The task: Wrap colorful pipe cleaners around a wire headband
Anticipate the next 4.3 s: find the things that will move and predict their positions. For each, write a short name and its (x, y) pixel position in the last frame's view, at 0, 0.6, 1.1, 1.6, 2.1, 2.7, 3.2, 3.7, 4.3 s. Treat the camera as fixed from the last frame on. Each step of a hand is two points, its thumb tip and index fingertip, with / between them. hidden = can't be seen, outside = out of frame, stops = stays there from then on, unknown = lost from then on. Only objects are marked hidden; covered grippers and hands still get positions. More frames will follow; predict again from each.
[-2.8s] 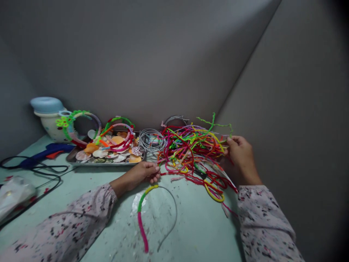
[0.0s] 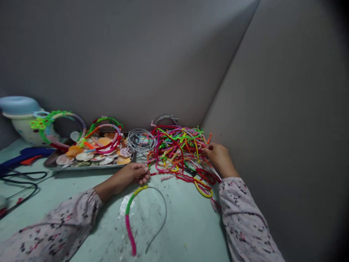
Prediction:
yellow pipe cleaner: hidden hidden (200, 127) (227, 129) (231, 128) (232, 135) (227, 134) (219, 133) (245, 131)
green pipe cleaner: hidden hidden hidden (205, 134) (206, 147) (203, 148) (186, 196) stops
right hand: (205, 150)/(205, 152) (199, 148)/(198, 151) (212, 140)/(212, 129) (244, 126)/(238, 126) (243, 124)/(240, 121) (241, 125)/(235, 124) (238, 127)/(232, 123) (228, 127)/(222, 125) (280, 124)/(256, 122)

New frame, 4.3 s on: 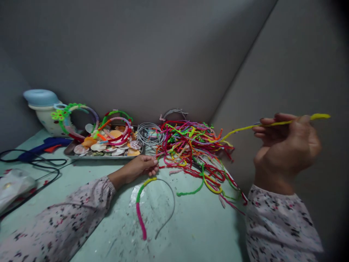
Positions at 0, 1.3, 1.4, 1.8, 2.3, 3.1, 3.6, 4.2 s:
yellow pipe cleaner: (264, 125) (210, 145) (199, 149) (178, 151) (180, 150) (223, 163) (191, 187) (187, 178)
left hand: (159, 162)/(158, 168) (160, 163)/(157, 167) (160, 162)/(158, 167) (160, 157)/(164, 159) (167, 168)/(164, 169) (159, 158)/(157, 163) (168, 168)/(168, 167) (166, 165)/(163, 165)
right hand: (309, 117)/(279, 116) (231, 123)/(225, 123) (218, 127)/(214, 127) (196, 136)/(195, 136) (202, 132)/(199, 134) (215, 138)/(211, 142) (171, 168)/(173, 178) (171, 167)/(172, 174)

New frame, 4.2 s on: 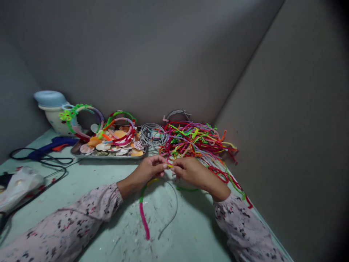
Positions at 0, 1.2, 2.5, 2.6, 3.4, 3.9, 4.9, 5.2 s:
yellow pipe cleaner: (191, 180) (202, 191) (201, 183) (202, 182) (195, 176) stops
left hand: (169, 166)/(166, 165) (169, 167)/(167, 167) (170, 171)/(170, 169) (171, 171)/(170, 170) (161, 157)/(160, 161) stops
right hand: (174, 168)/(175, 175) (177, 172)/(181, 179) (180, 170)/(179, 175) (179, 172)/(179, 175) (184, 143)/(183, 143) (190, 130)/(187, 128) (199, 116)/(198, 116) (195, 147)/(186, 139)

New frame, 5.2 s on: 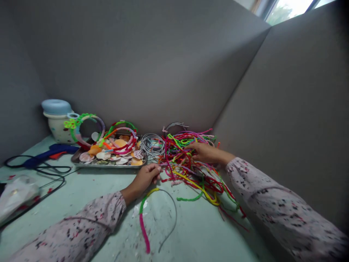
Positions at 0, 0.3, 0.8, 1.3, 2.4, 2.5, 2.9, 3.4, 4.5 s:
purple pipe cleaner: (195, 134) (193, 133) (190, 133) (216, 116) (195, 160) (195, 157) (200, 158) (204, 162) (203, 163)
left hand: (162, 168)/(161, 173) (163, 168)/(161, 173) (163, 168)/(162, 173) (162, 168)/(162, 173) (170, 178)/(169, 178) (170, 177)/(169, 178) (170, 178)/(168, 183) (169, 177)/(166, 183) (170, 178)/(170, 185)
right hand: (193, 157)/(184, 149) (199, 134)/(197, 136) (191, 132)/(191, 132) (213, 118)/(211, 120) (180, 171)/(176, 171) (177, 173)/(174, 175) (179, 171)/(177, 174) (173, 176)/(172, 174) (174, 176)/(173, 179)

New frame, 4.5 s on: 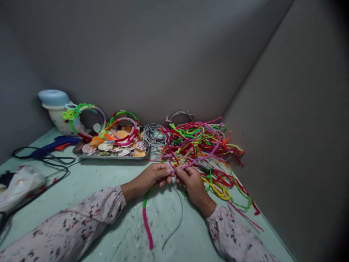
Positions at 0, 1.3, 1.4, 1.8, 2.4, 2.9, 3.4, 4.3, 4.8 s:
purple pipe cleaner: (210, 154) (209, 152) (210, 152) (208, 156) (207, 153) (208, 155) (204, 149) (206, 149) (201, 149)
left hand: (173, 171)/(173, 177) (174, 174)/(171, 180) (173, 175)/(169, 182) (169, 176)/(168, 179) (173, 174)/(171, 181) (167, 176)/(166, 180) (172, 173)/(167, 182) (175, 173)/(171, 178) (176, 171)/(174, 179)
right hand: (177, 168)/(176, 171) (178, 168)/(176, 172) (177, 168)/(177, 174) (177, 167)/(177, 174) (179, 167)/(177, 172) (177, 167)/(177, 174) (181, 165)/(178, 170) (184, 163)/(183, 172) (178, 168)/(175, 172)

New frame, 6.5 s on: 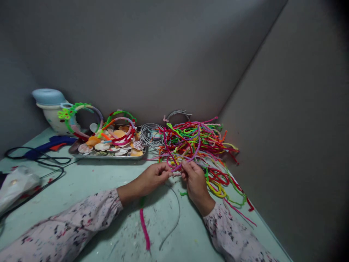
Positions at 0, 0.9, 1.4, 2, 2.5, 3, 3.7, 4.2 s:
purple pipe cleaner: (196, 154) (189, 156) (186, 160) (182, 164) (181, 165) (175, 167) (174, 170) (176, 171)
right hand: (183, 161)/(184, 169) (177, 165)/(174, 169) (177, 166)/(174, 170) (180, 163)/(176, 166) (180, 163)/(177, 169) (175, 167)/(173, 170) (184, 161)/(183, 165) (188, 158)/(189, 164)

